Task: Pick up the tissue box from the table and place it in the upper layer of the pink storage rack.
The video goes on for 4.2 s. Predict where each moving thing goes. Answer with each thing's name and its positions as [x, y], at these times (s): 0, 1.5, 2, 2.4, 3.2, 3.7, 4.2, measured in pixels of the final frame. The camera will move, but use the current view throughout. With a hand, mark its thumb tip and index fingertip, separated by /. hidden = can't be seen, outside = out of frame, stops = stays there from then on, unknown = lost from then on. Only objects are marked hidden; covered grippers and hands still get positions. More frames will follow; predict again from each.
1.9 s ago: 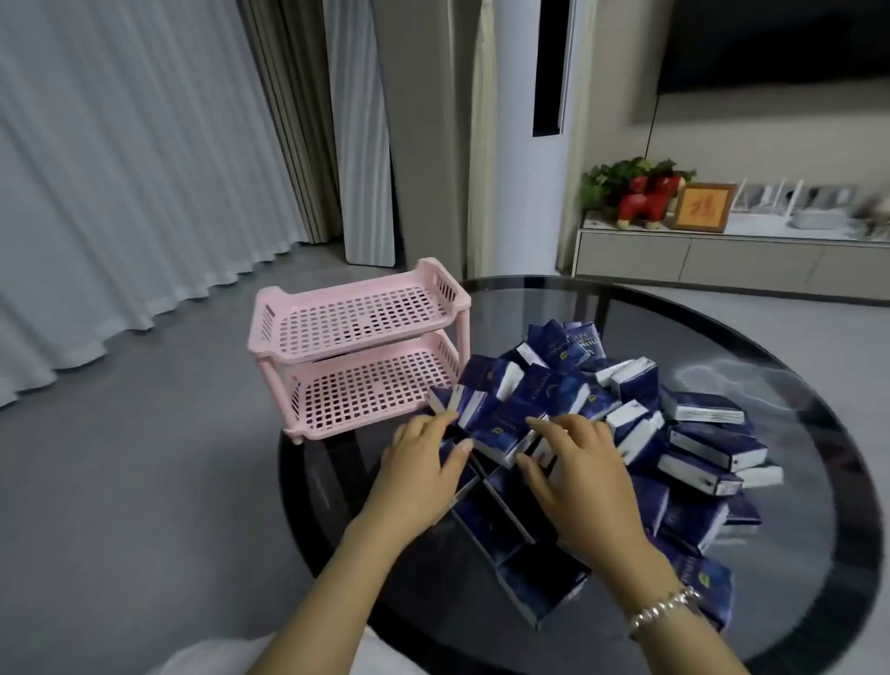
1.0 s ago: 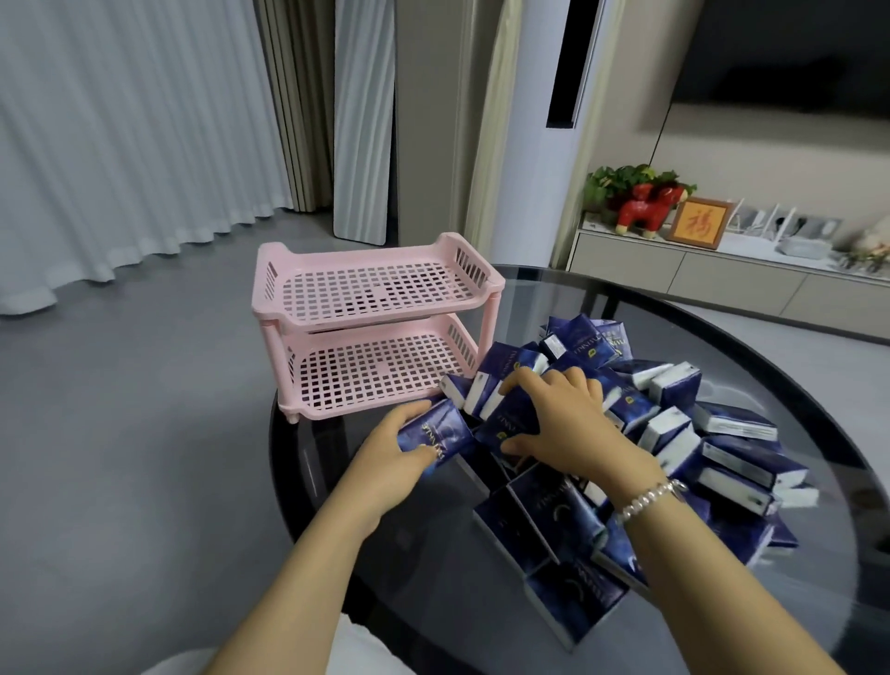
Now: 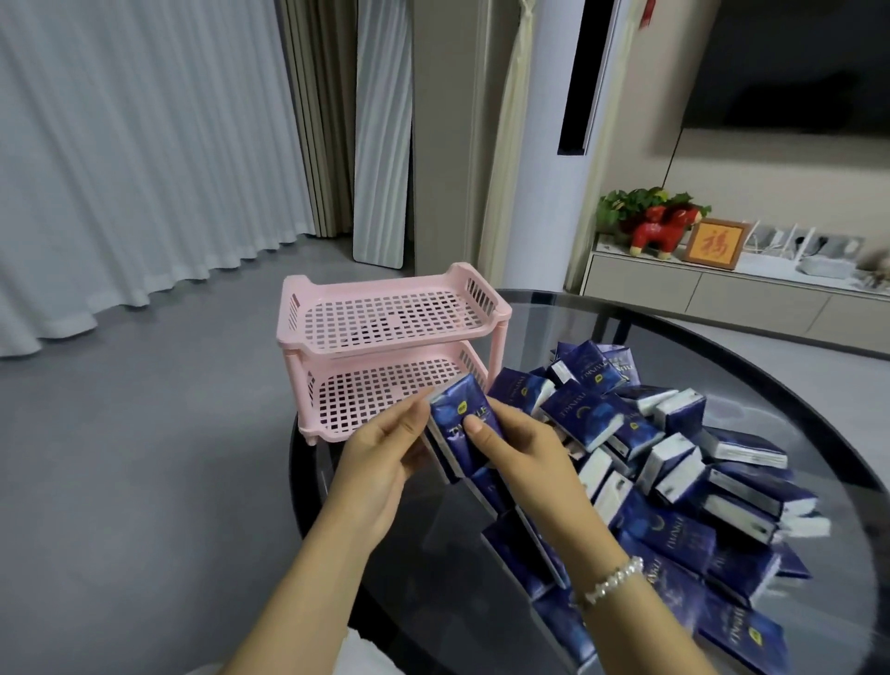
blue tissue pack: [445, 438] [445, 264] [447, 270] [443, 268] stops
blue tissue pack: [466, 423] [451, 284] [452, 288] [450, 286] [448, 275] stops
pair of blue tissue packs: [498, 422] [498, 422] [498, 422] [498, 422] [498, 422] [502, 420] [488, 374]
left hand: [426, 404]/[443, 388] [446, 271]/[448, 244] [450, 280]/[451, 250] [454, 281]/[435, 228] [491, 325]/[494, 314] [526, 438]/[500, 388] [470, 374]/[459, 344]
right hand: [466, 418]/[454, 397] [495, 294]/[477, 273] [489, 297]/[481, 275] [484, 297]/[489, 276] [534, 353]/[524, 338] [545, 410]/[533, 391] [509, 383]/[507, 350]

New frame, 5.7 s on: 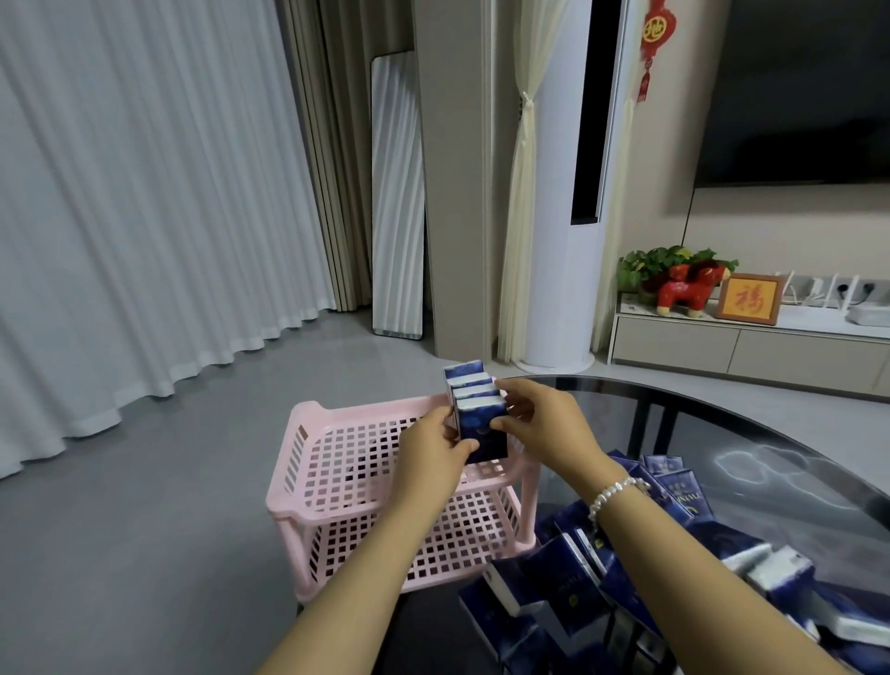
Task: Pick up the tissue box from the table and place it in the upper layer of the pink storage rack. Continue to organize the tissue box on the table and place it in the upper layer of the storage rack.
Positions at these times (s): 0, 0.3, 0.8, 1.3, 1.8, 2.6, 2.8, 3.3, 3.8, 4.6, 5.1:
blue tissue pack: hidden hidden hidden hidden hidden [502, 575] [504, 583] [464, 604] [392, 667] [380, 667] [356, 639]
stack of blue tissue packs: hidden hidden hidden hidden hidden [561, 554] [556, 572] [541, 570] [462, 631] [422, 668] [381, 622]
left hand: [473, 439]/[465, 401] [481, 434]/[463, 396] [475, 432]/[460, 398] [483, 436]/[457, 395] [480, 437]/[460, 401] [513, 573]/[463, 559] [525, 583]/[489, 574] [460, 614]/[450, 587] outside/[372, 667] [387, 670]/outside [372, 628]/[357, 612]
right hand: [494, 418]/[489, 374] [501, 417]/[494, 373] [504, 411]/[496, 367] [497, 421]/[500, 376] [510, 427]/[510, 389] [558, 575]/[557, 516] [565, 574]/[559, 532] [538, 553]/[536, 515] [469, 612]/[467, 551] [416, 667]/[447, 641] [395, 609]/[371, 610]

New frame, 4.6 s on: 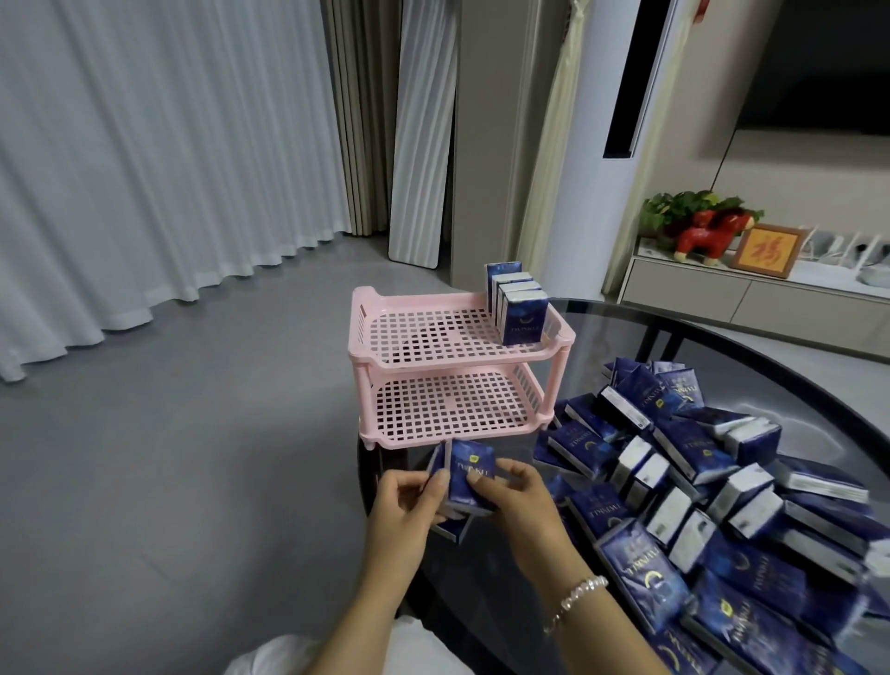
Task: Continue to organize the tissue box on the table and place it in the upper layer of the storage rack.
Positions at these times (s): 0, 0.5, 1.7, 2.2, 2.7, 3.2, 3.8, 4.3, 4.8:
blue tissue pack: [439, 470] [421, 452] hidden hidden hidden hidden hidden hidden hidden
stack of blue tissue packs: [470, 476] [440, 442] [490, 483] [480, 488] [505, 413] [493, 277] [471, 290] [475, 294] [479, 292]
blue tissue pack: [452, 526] [452, 526] [450, 508] [479, 527] hidden hidden hidden hidden hidden
left hand: [448, 469]/[435, 480] [435, 444]/[419, 438] [440, 489]/[435, 492] [470, 477]/[482, 500] [521, 411]/[506, 381] [495, 265]/[460, 226] [470, 300]/[441, 246] [476, 304]/[457, 247] [480, 292]/[455, 247]
right hand: [465, 477]/[486, 465] [452, 434]/[434, 433] [495, 472]/[494, 482] [491, 482]/[478, 492] [518, 408]/[494, 408] [505, 273]/[493, 235] [476, 285]/[474, 269] [481, 279]/[474, 263] [485, 278]/[471, 250]

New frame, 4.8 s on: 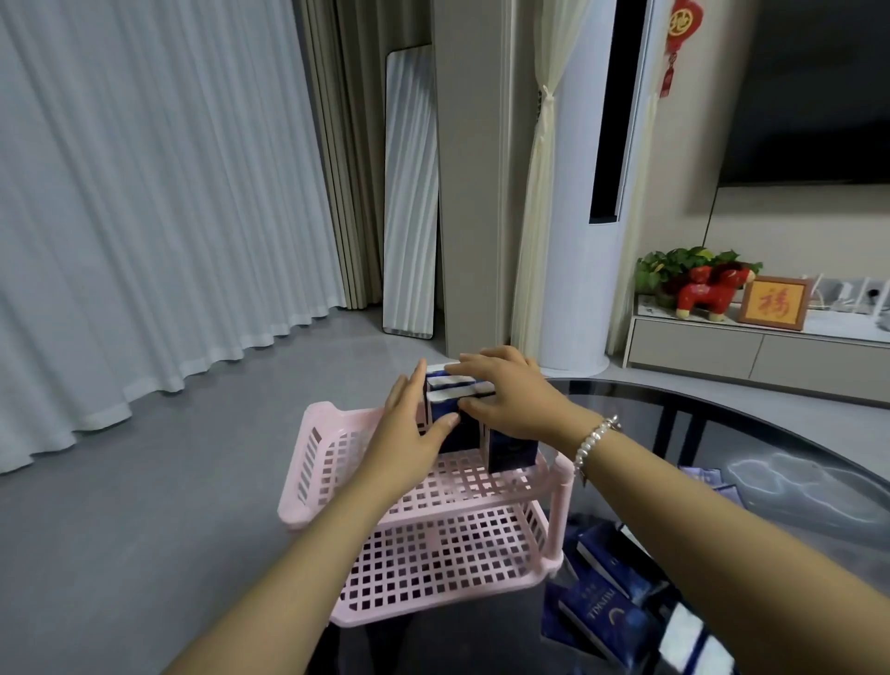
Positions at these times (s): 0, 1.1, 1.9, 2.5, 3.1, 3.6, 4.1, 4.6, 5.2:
pair of blue tissue packs: [510, 448] [510, 448] [510, 448] [510, 448] [510, 448] [510, 448] [510, 448] [494, 400] [500, 389]
pair of blue tissue packs: hidden outside outside outside outside [552, 543] [579, 430] [539, 429] [521, 438]
left hand: [454, 409]/[423, 354] outside outside outside outside/[536, 669] [550, 538]/[542, 479] [508, 464]/[513, 432] [482, 397]/[496, 402] [506, 446]/[491, 409]
right hand: [458, 393]/[440, 358] outside/[735, 653] outside outside outside/[570, 635] [558, 521]/[535, 458] [585, 417]/[574, 375] [542, 422]/[528, 375] [526, 431]/[515, 391]

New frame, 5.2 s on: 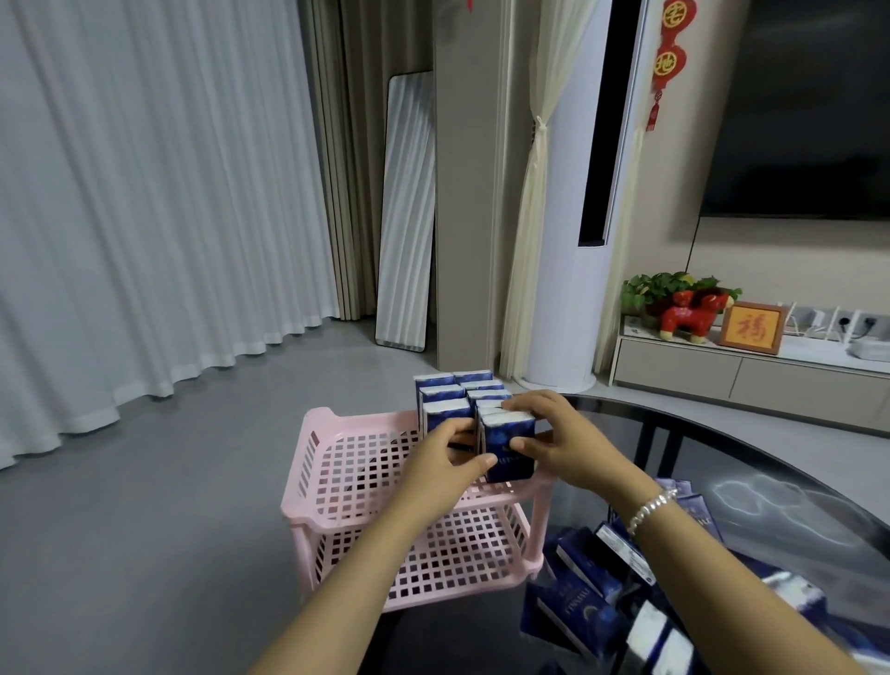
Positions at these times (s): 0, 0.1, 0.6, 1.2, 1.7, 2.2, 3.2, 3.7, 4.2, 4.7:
blue tissue pack: hidden hidden hidden hidden hidden [530, 662] [506, 460] [509, 459] [508, 460] [494, 475]
left hand: [492, 452]/[479, 417] [491, 458]/[477, 421] [493, 464]/[489, 440] [502, 470]/[479, 428] outside/[535, 667] outside/[523, 662] [490, 463]/[482, 438] [493, 466]/[479, 435] [498, 468]/[488, 464] [492, 486]/[468, 444]
right hand: [510, 438]/[502, 401] [510, 442]/[500, 400] [510, 443]/[507, 392] [524, 461]/[527, 405] [576, 667]/[558, 638] outside/[558, 638] [519, 444]/[508, 420] [522, 445]/[513, 426] [522, 456]/[512, 412] [510, 474]/[517, 418]

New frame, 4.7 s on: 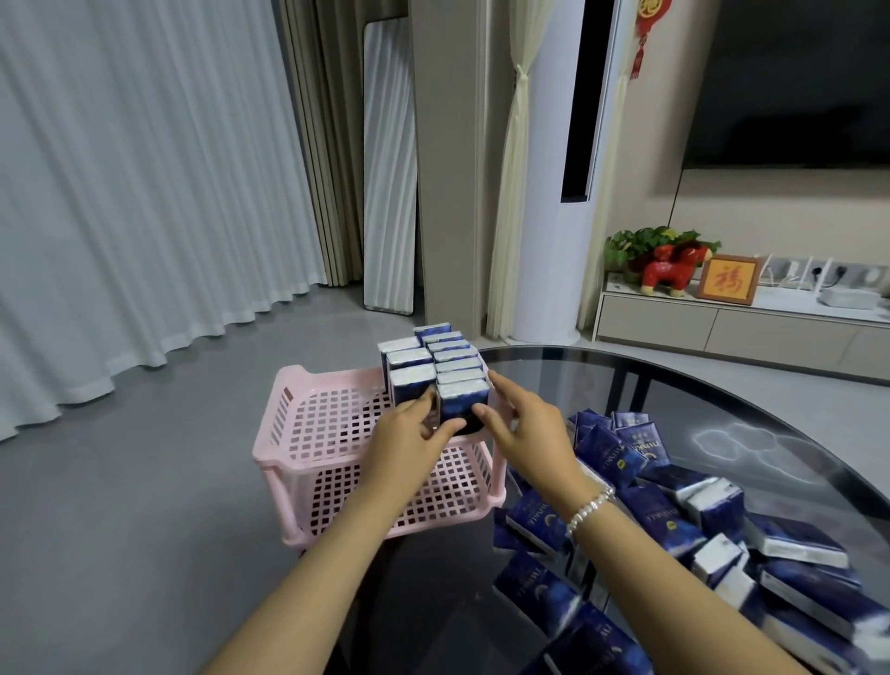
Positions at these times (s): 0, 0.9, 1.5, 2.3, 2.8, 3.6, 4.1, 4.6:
blue tissue pack: [535, 592] [535, 592] [535, 592] [480, 554] [470, 548] [506, 593] [498, 601] [485, 588]
blue tissue pack: hidden hidden hidden [529, 521] [531, 522] [520, 560] [511, 632] [483, 637]
blue tissue pack: hidden hidden outside outside outside outside outside [583, 618]
left hand: [461, 415]/[441, 382] [452, 414]/[442, 421] [492, 506]/[482, 509] [483, 552]/[463, 521] [459, 533]/[453, 522] [512, 571]/[507, 548] [494, 586]/[485, 583] [462, 576]/[476, 553]
right hand: [476, 402]/[483, 355] [465, 411]/[469, 363] [527, 526]/[526, 511] [538, 540]/[525, 524] [534, 537]/[544, 496] [518, 545]/[510, 514] outside/[596, 640] [561, 589]/[599, 566]

